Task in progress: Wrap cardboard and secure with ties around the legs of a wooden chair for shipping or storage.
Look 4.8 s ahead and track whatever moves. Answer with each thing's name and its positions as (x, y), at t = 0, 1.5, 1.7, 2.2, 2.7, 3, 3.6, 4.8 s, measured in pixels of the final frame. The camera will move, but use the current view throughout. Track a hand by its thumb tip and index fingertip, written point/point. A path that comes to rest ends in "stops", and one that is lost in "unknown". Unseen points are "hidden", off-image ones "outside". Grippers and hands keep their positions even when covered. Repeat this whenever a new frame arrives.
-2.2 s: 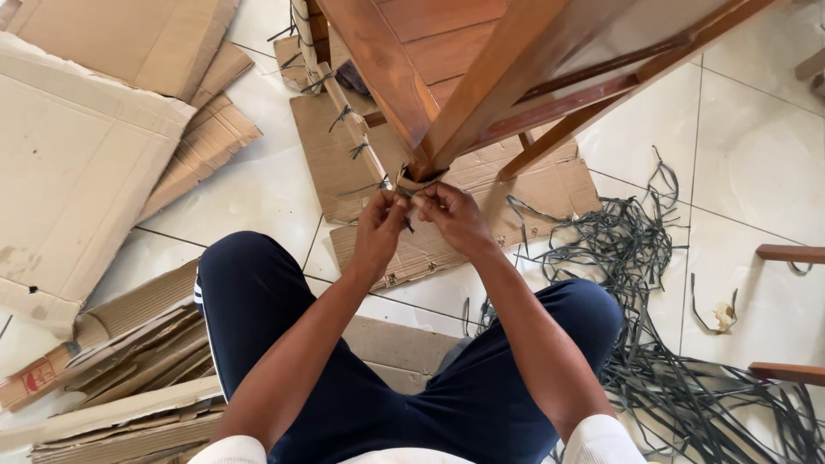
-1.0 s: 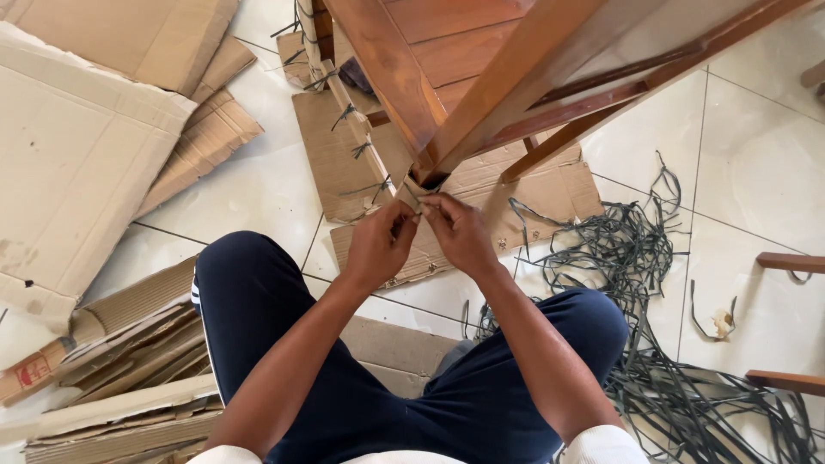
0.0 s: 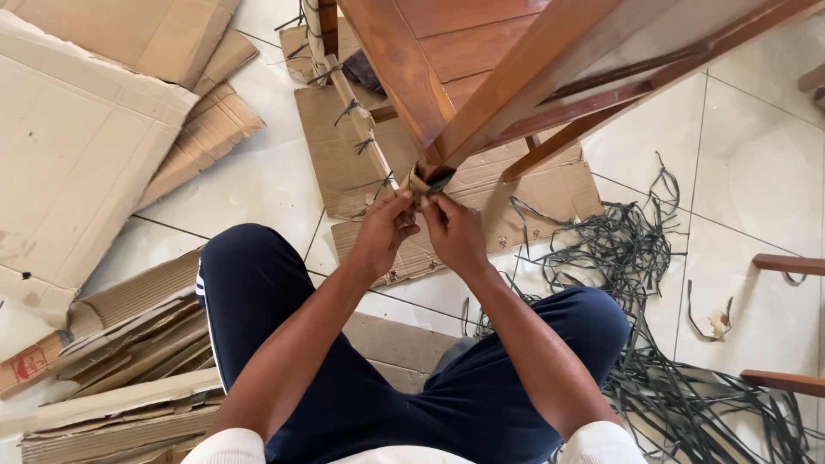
left hand: (407, 193)/(410, 201) (412, 212)/(411, 212) (409, 203)/(411, 213) (394, 188)/(395, 197) (379, 181)/(381, 186) (378, 180)/(380, 187) (386, 181)/(388, 190) (388, 154)/(387, 161)
right hand: (424, 202)/(425, 206) (424, 208)/(425, 211) (423, 209)/(425, 210) (427, 202)/(429, 196) (455, 175)/(451, 169) (455, 159)/(452, 149) (458, 156)/(454, 153) (434, 208)/(435, 208)

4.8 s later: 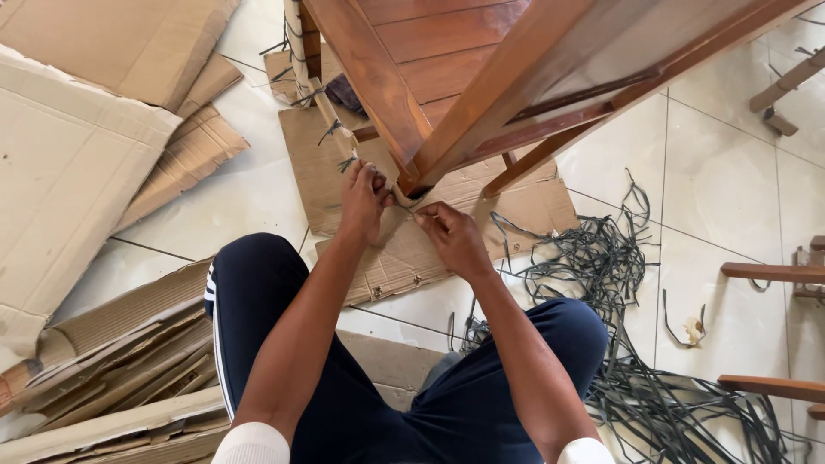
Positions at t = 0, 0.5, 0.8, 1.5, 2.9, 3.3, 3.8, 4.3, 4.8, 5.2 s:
left hand: (373, 166)/(372, 173) (378, 200)/(385, 211) (392, 222)/(401, 228) (375, 199)/(372, 193) (399, 208)/(404, 214) (399, 212)/(401, 217) (394, 212)/(398, 211) (390, 201)/(392, 207) (389, 193)/(391, 198) (386, 192)/(389, 197)
right hand: (419, 217)/(420, 216) (425, 214)/(422, 219) (416, 220)/(408, 217) (408, 219)/(410, 213) (412, 217)/(415, 213) (407, 223)/(405, 212) (405, 219)/(406, 215) (408, 218)/(414, 217) (415, 235)/(419, 238) (410, 243)/(415, 245)

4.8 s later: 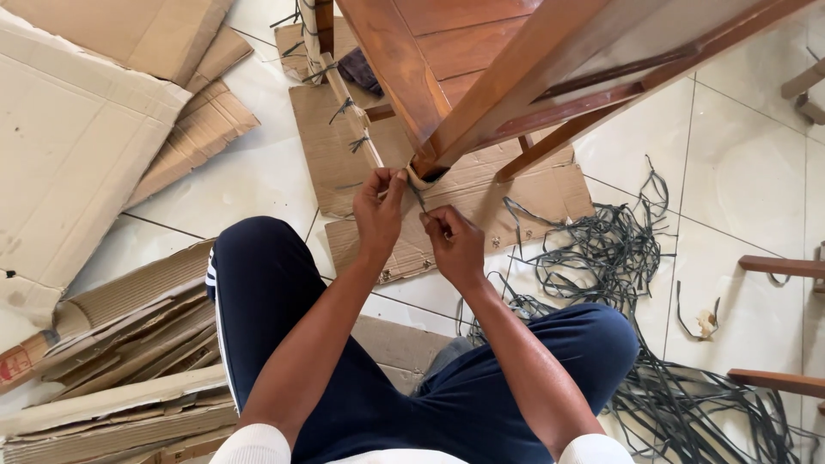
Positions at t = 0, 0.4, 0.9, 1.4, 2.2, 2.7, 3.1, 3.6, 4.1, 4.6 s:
black plastic tie: hidden hidden hidden hidden (532, 248) (518, 246) (457, 242) (452, 244) (453, 256) (419, 143)
left hand: (400, 174)/(402, 179) (398, 173)/(400, 178) (414, 202)/(406, 200) (423, 205)/(408, 214) (462, 273)/(453, 263) (454, 271)/(445, 264) (450, 236)/(441, 246) (436, 236)/(436, 242) (420, 244)/(416, 243) (394, 170)/(397, 157)
right hand: (425, 218)/(429, 221) (420, 226)/(425, 228) (412, 233)/(413, 229) (437, 255)/(440, 255) (504, 256)/(522, 245) (509, 251)/(517, 246) (470, 242)/(466, 233) (442, 256)/(433, 256) (481, 209)/(471, 204) (471, 175)/(460, 170)

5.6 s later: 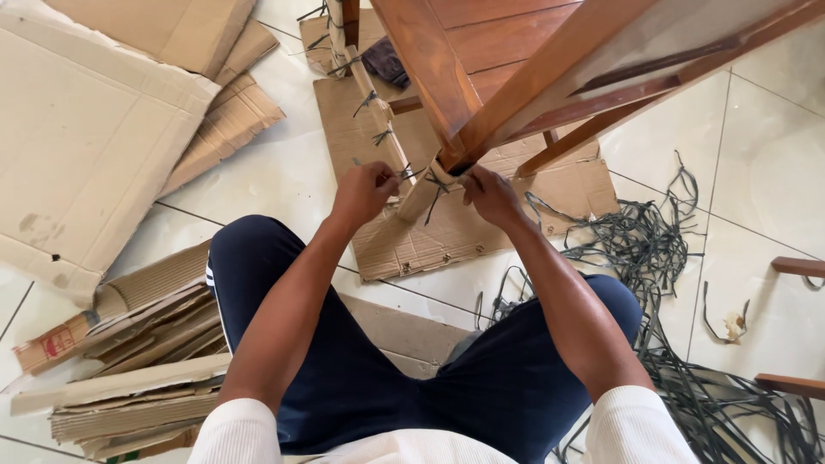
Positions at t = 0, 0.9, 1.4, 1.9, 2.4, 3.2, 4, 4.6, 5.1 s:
black plastic tie: (415, 174) (430, 214) (425, 213) (427, 212) (420, 207) (420, 199) (417, 197) (425, 187) (422, 185)
left hand: (397, 177)/(393, 180) (431, 208)/(428, 218) (427, 215)/(428, 219) (427, 225)/(429, 222) (421, 221)/(412, 220) (414, 192)/(415, 204) (413, 206)/(414, 197) (399, 196)/(396, 194) (392, 192)/(386, 193)
right hand: (467, 178)/(465, 183) (437, 228)/(442, 226) (429, 234)/(434, 233) (427, 208)/(434, 208) (431, 214)/(425, 204) (423, 205)/(426, 203) (423, 208)/(425, 201) (447, 192)/(450, 187) (454, 185)/(461, 184)

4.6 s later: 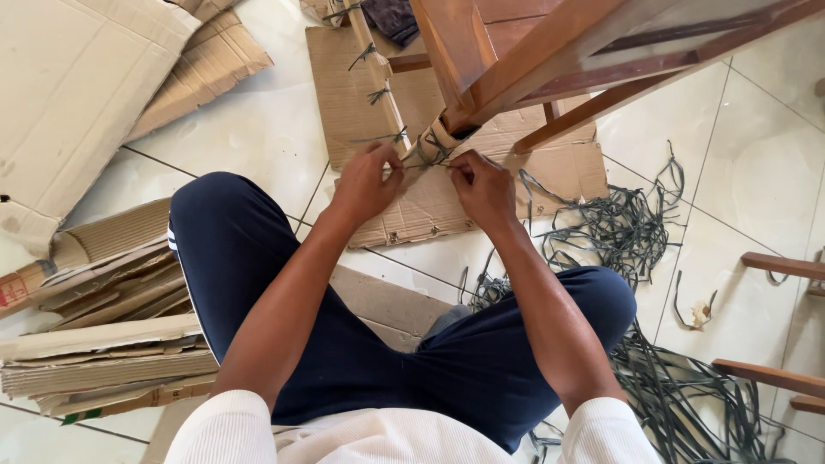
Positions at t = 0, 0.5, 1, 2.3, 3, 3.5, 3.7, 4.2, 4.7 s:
left hand: (400, 171)/(396, 168) (393, 166)/(386, 166) (389, 154)/(384, 152) (422, 166)/(419, 172) (422, 165)/(424, 172) (418, 165)/(417, 175) (415, 169)/(416, 173) (415, 160)/(412, 166) (417, 148)/(417, 152)
right hand: (451, 170)/(454, 166) (458, 164)/(465, 163) (453, 178)/(454, 171) (427, 182)/(428, 174) (432, 174)/(440, 173) (428, 179)/(429, 169) (426, 183)/(426, 175) (424, 185)/(427, 180) (429, 182)/(434, 183)

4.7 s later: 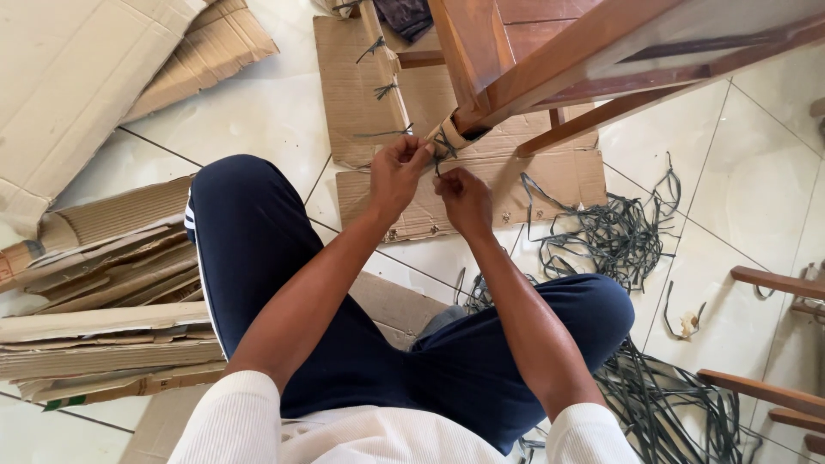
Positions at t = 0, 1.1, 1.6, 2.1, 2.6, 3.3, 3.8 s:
black plastic tie: (458, 285) (458, 285) (458, 285) (465, 279) (460, 252) (448, 213) (475, 165)
left hand: (428, 146)/(428, 149) (421, 144)/(429, 144) (448, 198)/(447, 196) (458, 226)/(451, 220) (453, 222)/(447, 215) (458, 182)/(456, 190) (409, 163)/(403, 160)
right hand: (437, 181)/(442, 182) (432, 201)/(438, 196) (506, 213)/(508, 208) (469, 264)/(468, 261) (470, 239)/(468, 243) (469, 197)/(460, 200) (491, 176)/(488, 185)

